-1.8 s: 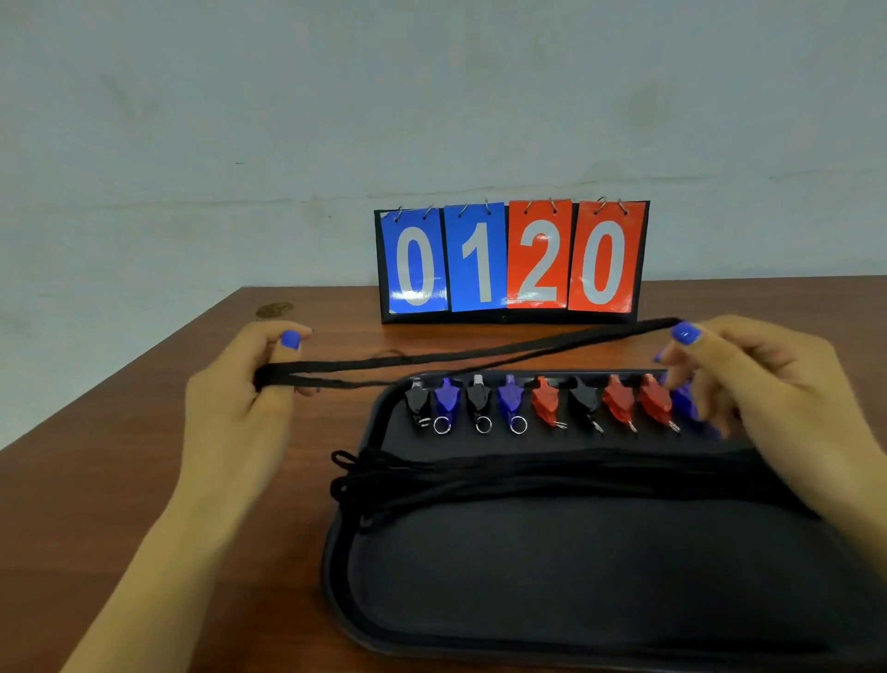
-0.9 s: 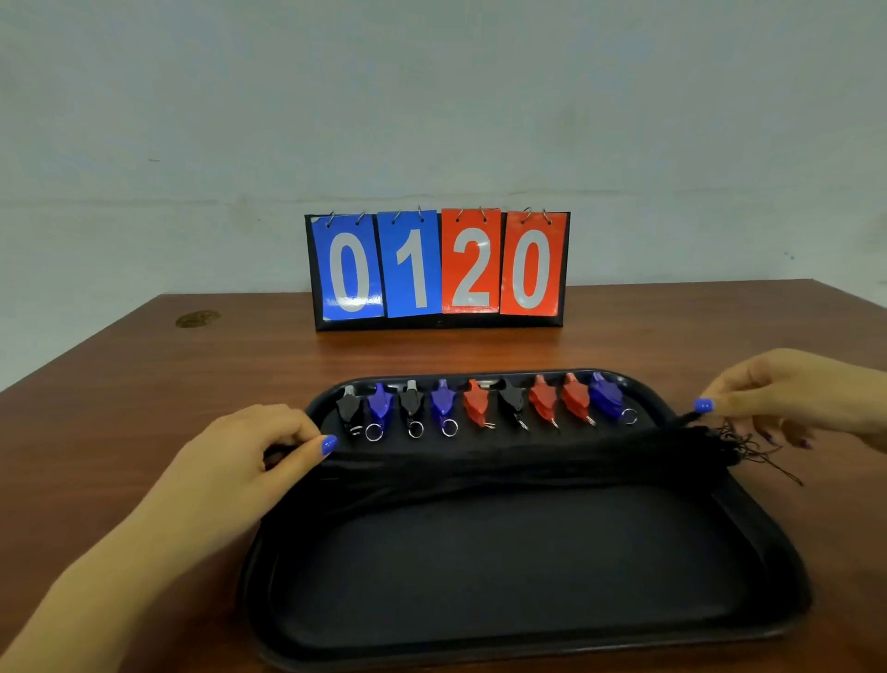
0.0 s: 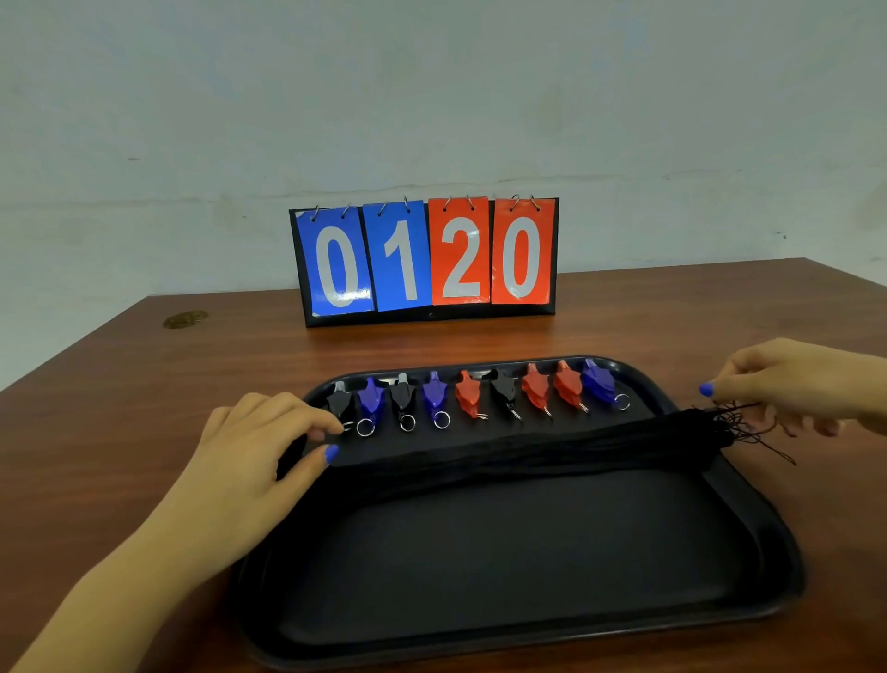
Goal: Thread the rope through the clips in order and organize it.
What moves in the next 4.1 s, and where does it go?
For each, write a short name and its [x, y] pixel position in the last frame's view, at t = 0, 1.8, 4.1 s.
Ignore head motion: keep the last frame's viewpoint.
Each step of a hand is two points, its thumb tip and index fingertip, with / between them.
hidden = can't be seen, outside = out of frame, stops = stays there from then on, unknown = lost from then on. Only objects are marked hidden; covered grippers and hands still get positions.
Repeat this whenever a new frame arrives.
bundle of black lanyard cords: [513, 457] [480, 486] [417, 408]
left hand: [329, 453]/[348, 441] [380, 493]/[408, 477] [392, 512]/[408, 473]
right hand: [701, 390]/[724, 408] [485, 479]/[487, 466] [499, 376]/[516, 361]

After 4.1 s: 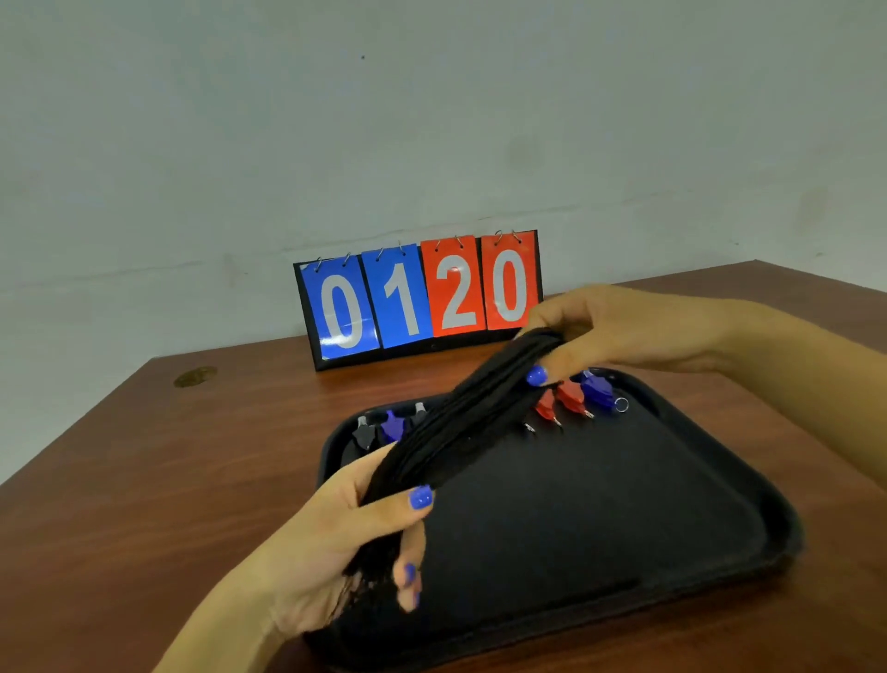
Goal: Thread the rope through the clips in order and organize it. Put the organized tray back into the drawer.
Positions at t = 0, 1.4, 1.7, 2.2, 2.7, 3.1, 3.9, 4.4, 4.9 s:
bundle of black lanyard cords: [457, 423] [547, 506] stops
left hand: [455, 510]/[457, 480] [646, 638]/[620, 618] outside outside outside outside outside outside outside
right hand: [521, 389]/[530, 376] [821, 517]/[808, 518] outside outside outside outside unknown

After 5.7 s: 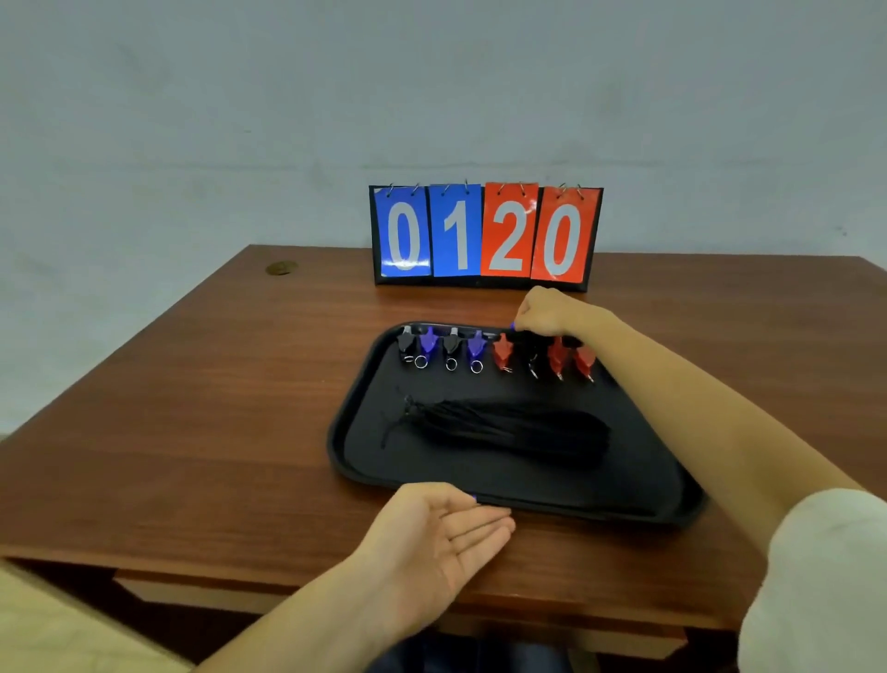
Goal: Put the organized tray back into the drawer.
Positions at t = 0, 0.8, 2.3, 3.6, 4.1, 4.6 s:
bundle of black lanyard cords: [510, 429] [509, 436] [711, 515] outside outside outside
black plastic tray: [510, 420] [551, 454] [788, 605] outside outside outside
left hand: [479, 510]/[503, 501] [412, 420]/[433, 439] [595, 456]/[585, 440] outside outside outside
right hand: [519, 328]/[535, 330] [616, 366]/[629, 395] outside outside outside outside

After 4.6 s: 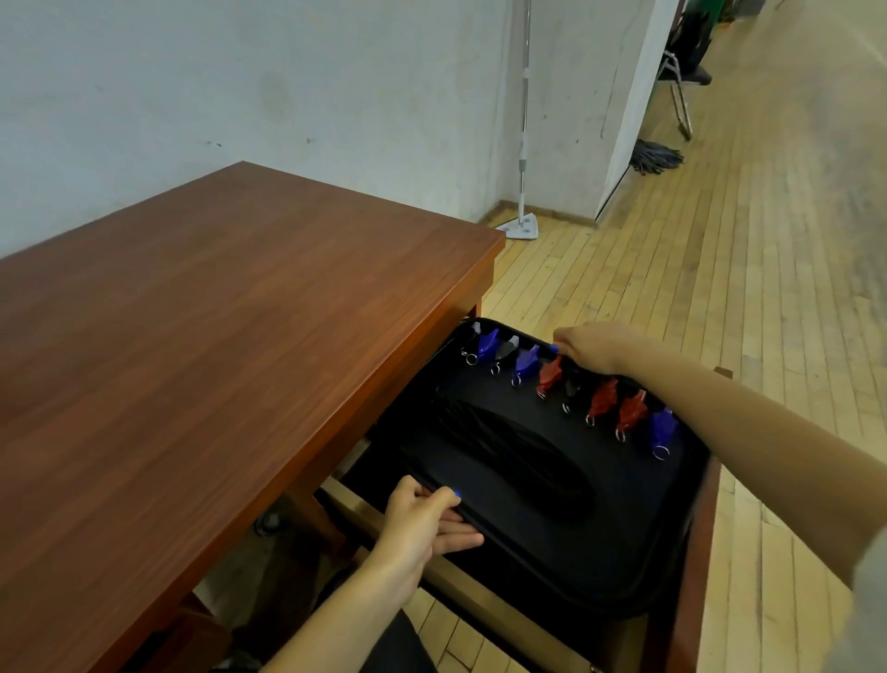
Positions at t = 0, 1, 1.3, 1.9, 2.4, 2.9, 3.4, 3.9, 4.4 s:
bundle of black lanyard cords: [513, 451] [492, 469] [499, 476] [493, 494] [488, 495] [482, 497] [474, 499] [474, 499] hidden
black plastic tray: [543, 455] [500, 475] [501, 481] [484, 480] [489, 486] [481, 489] stops
wooden desk drawer: [527, 506] [527, 506] [527, 506] [527, 506] [527, 506] [527, 506] [513, 496] [467, 500] [405, 454]
left hand: [461, 497]/[451, 489] [443, 525]/[447, 521] [455, 527]/[457, 524] [463, 523]/[445, 502] [463, 532]/[448, 513] [528, 469]/[520, 467] [514, 454]/[536, 419] [133, 561]/[184, 468] outside/[63, 552]
right hand: [555, 342]/[564, 351] [539, 367]/[532, 362] [533, 372]/[527, 367] [533, 394]/[527, 398] [533, 401]/[529, 406] [523, 407]/[516, 397] [673, 565]/[656, 551] [584, 509]/[603, 486] [405, 457]/[447, 448]

